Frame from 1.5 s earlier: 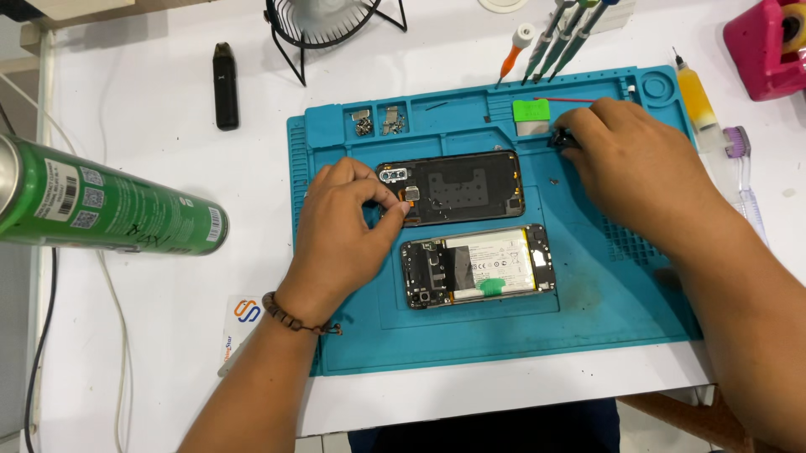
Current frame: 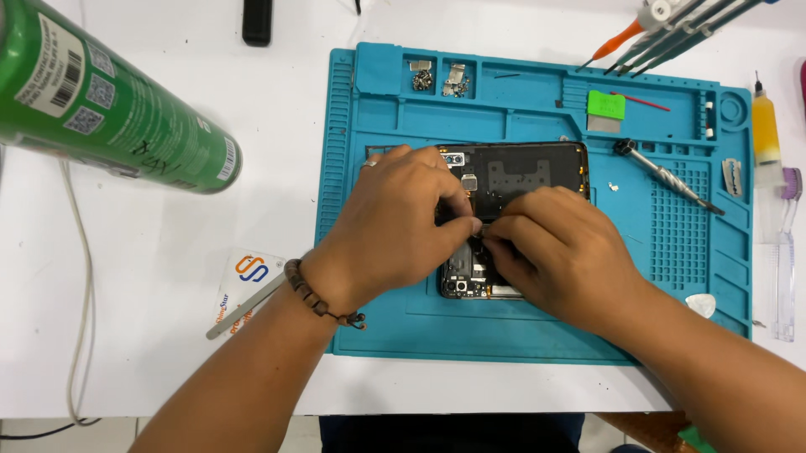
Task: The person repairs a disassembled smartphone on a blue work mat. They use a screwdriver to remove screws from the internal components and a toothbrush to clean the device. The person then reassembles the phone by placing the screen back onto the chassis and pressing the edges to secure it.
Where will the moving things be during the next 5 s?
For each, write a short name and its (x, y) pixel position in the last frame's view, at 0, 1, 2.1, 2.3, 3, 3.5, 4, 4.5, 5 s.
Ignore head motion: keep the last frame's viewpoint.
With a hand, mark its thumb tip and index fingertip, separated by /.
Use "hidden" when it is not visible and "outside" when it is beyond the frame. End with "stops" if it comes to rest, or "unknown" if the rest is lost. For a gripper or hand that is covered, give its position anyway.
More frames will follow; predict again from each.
left hand: (475, 222)/(465, 232) (463, 219)/(460, 241) (460, 217)/(457, 240) (456, 218)/(458, 243) (460, 218)/(460, 243) (461, 218)/(459, 235) (461, 220)/(460, 238) (464, 217)/(460, 237) (468, 219)/(462, 235)
right hand: (489, 233)/(495, 236) (486, 252)/(479, 236) (498, 257)/(483, 238) (493, 252)/(480, 235) (498, 254)/(484, 237) (487, 250)/(479, 232) (494, 250)/(482, 238) (497, 248)/(483, 234) (496, 256)/(482, 234)

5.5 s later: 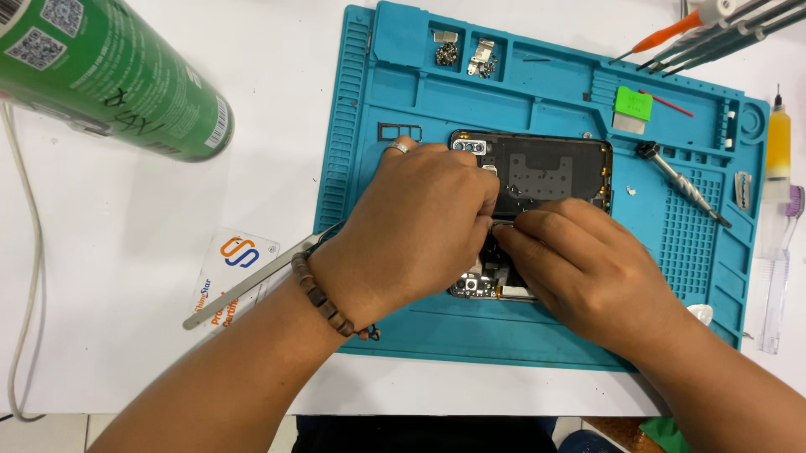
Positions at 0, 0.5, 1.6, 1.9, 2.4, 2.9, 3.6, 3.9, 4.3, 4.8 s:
tiny metal connector bracket: hidden hidden hidden (503, 227) hidden hidden (582, 224) (581, 229) (579, 235) hidden
left hand: (486, 205)/(477, 228) (487, 217)/(480, 231) (481, 213)/(471, 234) (487, 216)/(475, 232) (493, 212)/(484, 229) (545, 211)/(546, 208) (583, 231)/(580, 235) (580, 232)/(581, 243) (575, 239)/(572, 254) (560, 225)/(562, 240)
right hand: (510, 252)/(499, 230) (506, 248)/(497, 230) (517, 250)/(502, 230) (549, 248)/(530, 227) (655, 186)/(647, 172) (656, 182)/(648, 182) (589, 223)/(583, 218) (583, 230)/(583, 221) (576, 236)/(581, 229) (674, 184)/(701, 126)

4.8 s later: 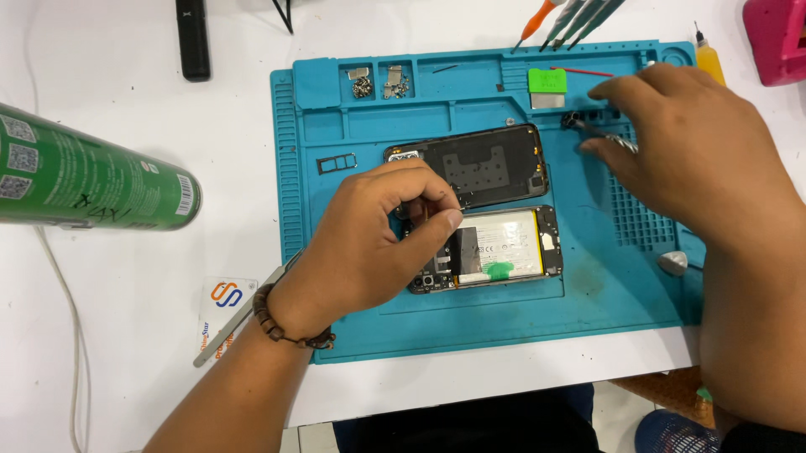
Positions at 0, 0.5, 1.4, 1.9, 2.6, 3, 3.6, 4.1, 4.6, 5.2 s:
silver precision screwdriver with black cap: (611, 138) (627, 100) (513, 185) (534, 179) (550, 174) (541, 173) (520, 182) (503, 191) (483, 209) (489, 219)
left hand: (449, 216)/(456, 228) (428, 218)/(424, 236) (408, 250)/(406, 256) (429, 214)/(426, 220) (380, 174)/(370, 199) (325, 165)/(335, 165) (385, 190)/(374, 207) (418, 256)/(416, 262) (421, 258)/(409, 268) (424, 259)/(414, 266)
right hand: (595, 147)/(603, 89) (623, 91)/(657, 65) (492, 199)/(513, 142) (531, 182)/(572, 124) (544, 180)/(580, 123) (538, 178)/(571, 125) (501, 192)/(530, 135) (482, 197)/(497, 141) (456, 223)/(472, 185) (472, 223)/(478, 202)

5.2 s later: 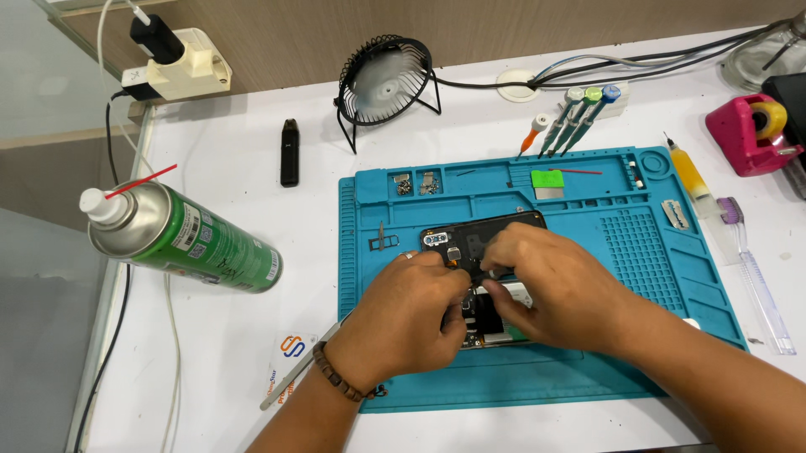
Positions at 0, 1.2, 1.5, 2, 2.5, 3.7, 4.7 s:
silver precision screwdriver with black cap: (494, 273) (507, 260) (518, 253) (612, 196) (612, 208) (604, 238) (604, 238)
left hand: (452, 313)/(444, 317) (452, 307)/(446, 313) (451, 305)/(448, 311) (456, 298)/(454, 303) (463, 289)/(454, 300) (477, 290)/(481, 298) (455, 280)/(447, 288)
right hand: (488, 283)/(489, 265) (496, 271)/(507, 249) (514, 261)/(525, 231) (604, 207)/(628, 199) (624, 208)/(632, 207) (505, 293)/(498, 275) (510, 287)/(505, 267)

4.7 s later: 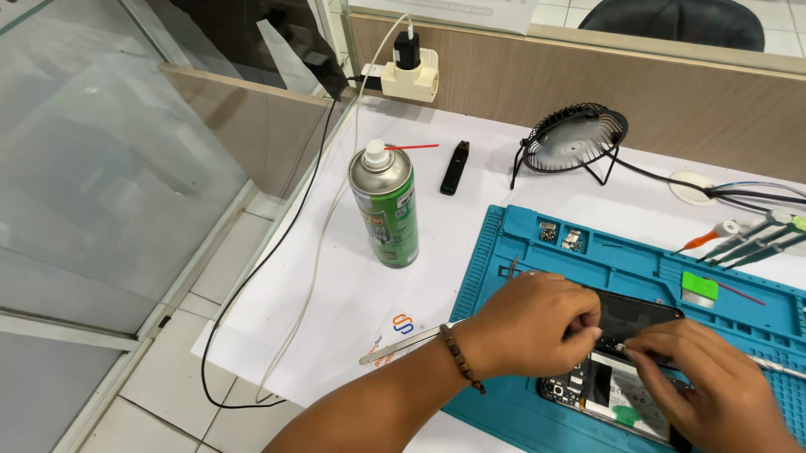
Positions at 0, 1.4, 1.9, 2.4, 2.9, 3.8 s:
tiny metal connector bracket: (621, 346) (583, 346) (579, 349) stops
left hand: (594, 333)/(580, 337) (572, 337)/(555, 336) (571, 335)/(558, 329) (574, 338)/(560, 333) (557, 331)/(557, 326) (559, 350)/(568, 337)
right hand: (630, 368)/(633, 347) (597, 360)/(595, 346) (593, 362)/(591, 352) (590, 361)/(590, 351) (588, 355)/(591, 350) (600, 357)/(595, 354)

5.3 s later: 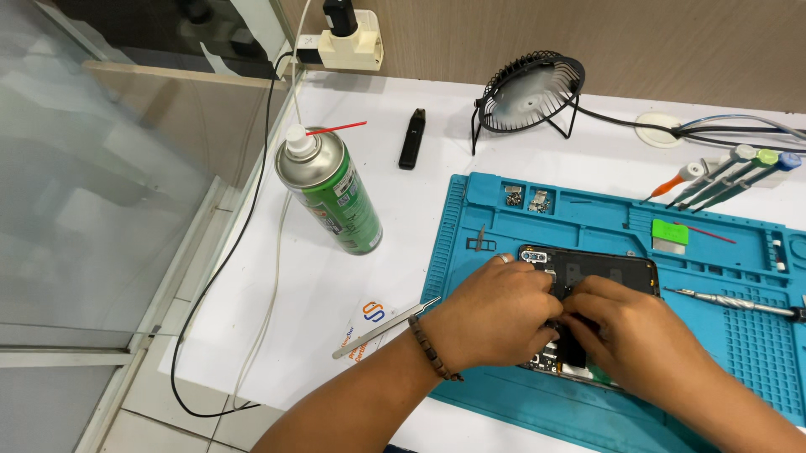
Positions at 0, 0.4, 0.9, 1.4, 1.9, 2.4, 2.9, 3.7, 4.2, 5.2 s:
silver precision screwdriver with black cap: (738, 303) (738, 303) (738, 303) (738, 303) (738, 303) (752, 292) (658, 301) (636, 310) (615, 312) (689, 306)
left hand: (554, 335)/(541, 326) (560, 334)/(536, 326) (563, 335)/(534, 327) (570, 344)/(543, 330) (568, 337)/(545, 326) (573, 342)/(547, 328) (577, 300)/(586, 280) (584, 303)/(575, 310) (569, 304)/(561, 315) (591, 306)/(583, 310)
right hand: (566, 322)/(565, 322) (569, 325)/(563, 322) (580, 343)/(560, 322) (661, 326)/(644, 285) (716, 330)/(712, 282) (750, 307)/(743, 287) (672, 322)/(656, 294) (651, 334)/(630, 296) (649, 342)/(630, 300) (663, 315)/(726, 292)

